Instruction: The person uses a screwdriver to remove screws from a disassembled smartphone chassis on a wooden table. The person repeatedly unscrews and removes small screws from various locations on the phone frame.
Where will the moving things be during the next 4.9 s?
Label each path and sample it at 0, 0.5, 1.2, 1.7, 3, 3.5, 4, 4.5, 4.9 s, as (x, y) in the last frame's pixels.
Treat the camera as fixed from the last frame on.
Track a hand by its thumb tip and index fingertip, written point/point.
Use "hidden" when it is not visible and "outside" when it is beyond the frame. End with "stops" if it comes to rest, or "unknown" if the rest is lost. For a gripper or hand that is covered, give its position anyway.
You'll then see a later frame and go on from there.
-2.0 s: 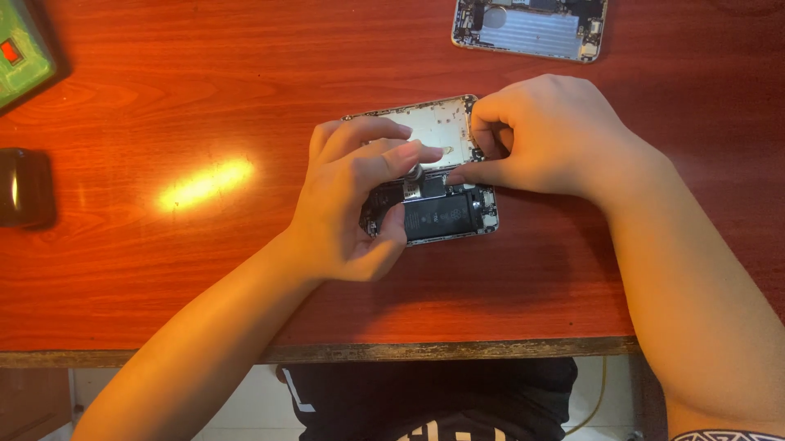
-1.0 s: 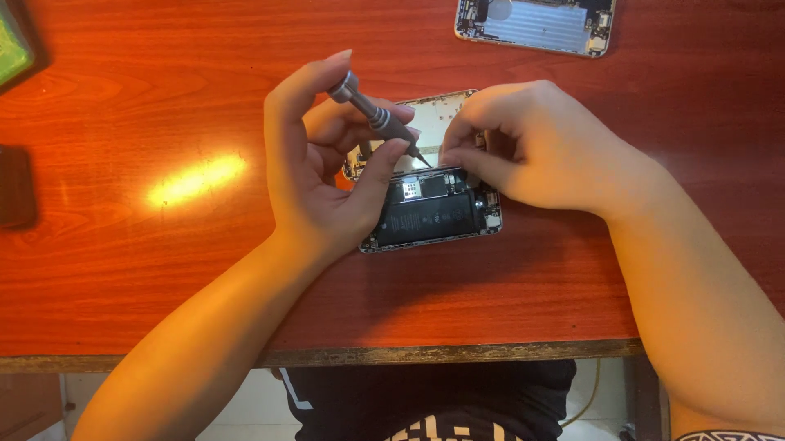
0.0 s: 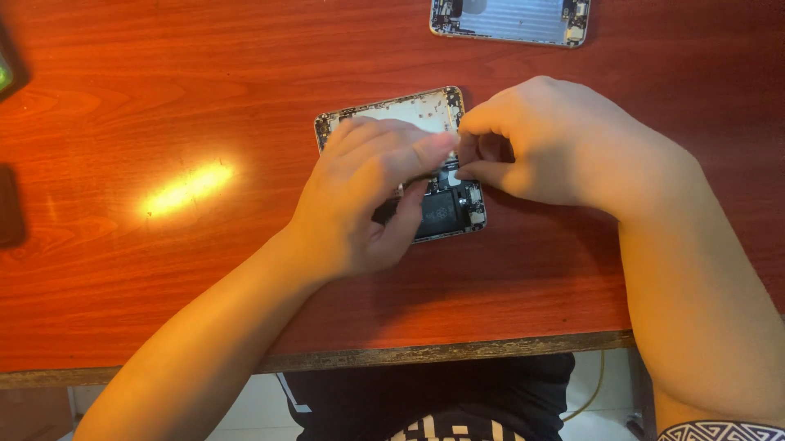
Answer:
silver precision screwdriver: hidden hidden (415, 143) (414, 140) (413, 144) (402, 147) (398, 148) (386, 143) (382, 139)
left hand: (416, 171)/(448, 141) (405, 197)/(435, 141) (421, 161)/(412, 110) (422, 161)/(409, 102) (422, 163)/(402, 108) (415, 168)/(379, 114) (412, 172)/(369, 117) (406, 166)/(352, 112) (404, 163)/(350, 106)
right hand: (468, 170)/(494, 173) (472, 168)/(480, 172) (454, 158)/(454, 155) (449, 173)/(445, 171) (449, 175)/(444, 176) (445, 171)/(448, 173) (438, 167)/(443, 170) (435, 167)/(436, 171) (452, 151)/(457, 151)

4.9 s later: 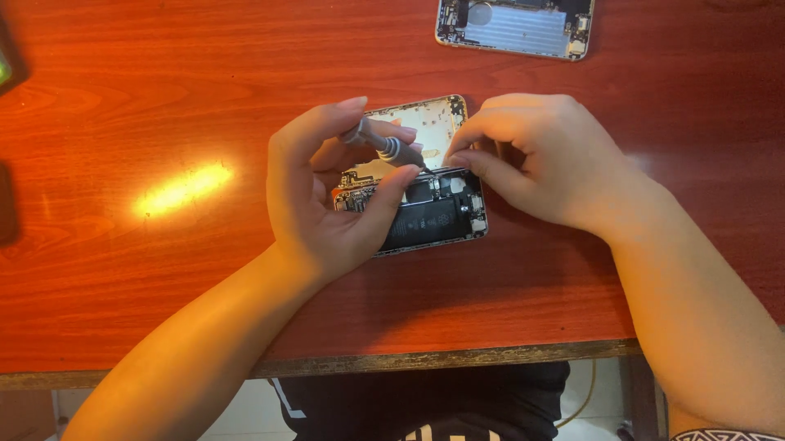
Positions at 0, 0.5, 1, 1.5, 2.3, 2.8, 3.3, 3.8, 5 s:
silver precision screwdriver: (389, 147) (435, 167) hidden hidden (425, 164) (398, 153) (396, 155) (433, 164) (491, 191)
left hand: (410, 172)/(359, 115) (440, 187)/(432, 137) (411, 192)/(480, 181) (424, 208)/(475, 175) (433, 185)/(407, 136) (409, 177)/(366, 122) (409, 178)/(363, 126) (444, 183)/(430, 120) (443, 210)/(539, 188)
right hand: (455, 160)/(459, 159) (474, 164)/(468, 164) (479, 182)/(486, 187) (478, 183)/(487, 187) (460, 183)/(462, 191) (447, 182)/(451, 180) (441, 181)/(446, 180) (492, 141)/(495, 139) (518, 177)/(503, 183)

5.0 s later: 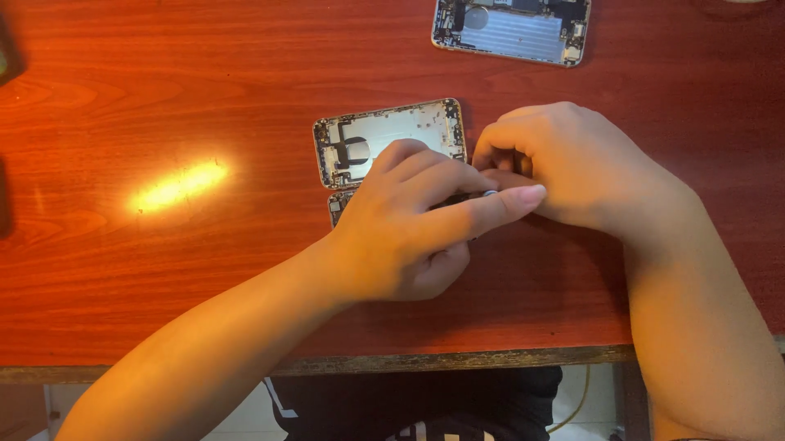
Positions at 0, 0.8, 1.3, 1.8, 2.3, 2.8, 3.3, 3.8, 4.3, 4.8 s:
silver precision screwdriver: (481, 195) (484, 189) (485, 196) (468, 171) (470, 171) (474, 174) (478, 173) (470, 167) (426, 128) (419, 128)
left hand: (433, 213)/(527, 193) (470, 188)/(513, 163) (472, 190)/(512, 169) (463, 188)/(477, 139) (465, 190)/(484, 142) (470, 189)/(493, 144) (473, 187)/(498, 146) (466, 187)/(487, 140) (442, 155)/(410, 78) (438, 154)/(397, 78)
right hand: (509, 181)/(495, 187) (493, 171)/(493, 186) (491, 175)/(493, 186) (487, 175)/(508, 178) (487, 175)/(511, 177) (486, 175)/(513, 175) (490, 175)/(516, 177) (483, 175)/(506, 176) (461, 186)/(476, 185) (459, 180)/(467, 179)

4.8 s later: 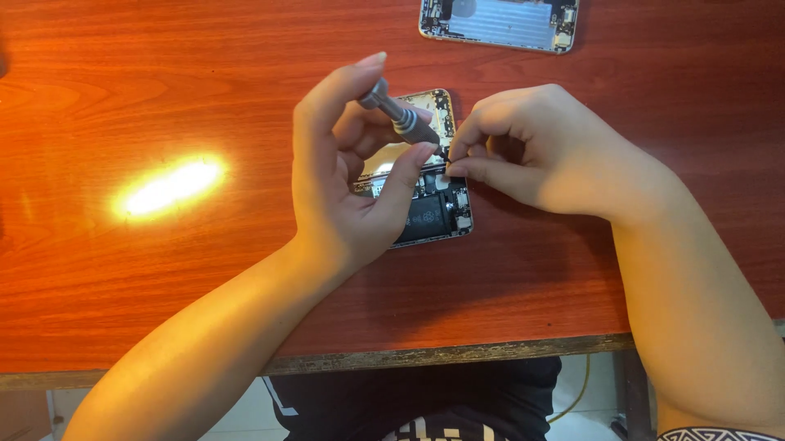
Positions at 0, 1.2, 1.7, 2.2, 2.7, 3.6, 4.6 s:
silver precision screwdriver: (406, 121) (449, 168) (464, 178) hidden hidden (430, 146) (442, 159)
left hand: (427, 148)/(381, 71) (455, 189)/(447, 131) (466, 199)/(479, 146) (460, 200)/(506, 177) (416, 240)/(499, 216) (442, 172)/(424, 102) (452, 181)/(439, 118)
right hand: (451, 174)/(459, 172) (472, 130)/(467, 138) (488, 162)/(510, 167) (485, 169)/(484, 181) (480, 176)/(489, 183) (469, 176)/(471, 179) (465, 177)/(470, 172)

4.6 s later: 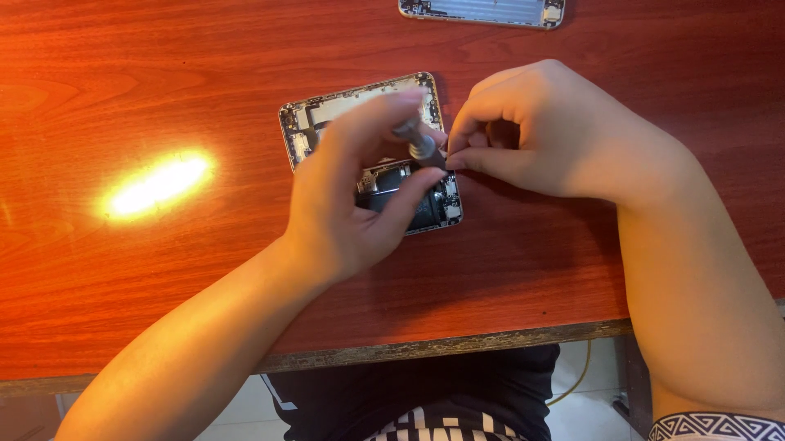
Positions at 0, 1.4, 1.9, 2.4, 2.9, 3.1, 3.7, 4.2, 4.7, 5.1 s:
silver precision screwdriver: (422, 146) (374, 124) (369, 120) (360, 113) (442, 171) (446, 174) (453, 209) (427, 179) (399, 148) (375, 122)
left hand: (434, 168)/(415, 102) (401, 147)/(331, 86) (399, 143)/(323, 78) (392, 137)/(315, 61) (447, 191)/(450, 134) (448, 195)/(457, 136) (393, 240)/(488, 223) (420, 206)/(488, 201) (440, 200)/(483, 195) (400, 146)/(345, 69)
right hand: (451, 163)/(456, 158) (435, 154)/(435, 151) (436, 146)/(433, 146) (421, 146)/(423, 148) (464, 151)/(472, 150) (468, 153)/(478, 157) (471, 170)/(472, 175) (471, 171)/(481, 180) (474, 168)/(472, 183) (449, 162)/(452, 165)

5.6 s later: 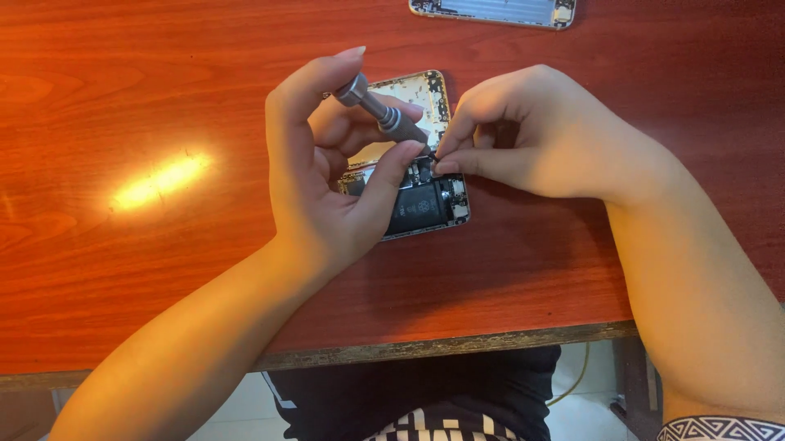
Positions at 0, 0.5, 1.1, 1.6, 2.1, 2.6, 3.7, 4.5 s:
silver precision screwdriver: (389, 119) (387, 122) (405, 133) (438, 158) hidden hidden (449, 193) hidden
left hand: (414, 143)/(355, 64) (412, 147)/(352, 71) (420, 157)/(386, 88) (441, 182)/(447, 119) (413, 196)/(484, 183) (419, 235)/(503, 217) (466, 189)/(474, 155) (417, 205)/(495, 179)
right hand: (437, 169)/(448, 171) (435, 168)/(443, 169) (452, 144)/(455, 143) (461, 153)/(467, 152) (485, 169)/(478, 171) (485, 167)/(477, 169) (469, 165)/(489, 168) (494, 169)/(484, 176)

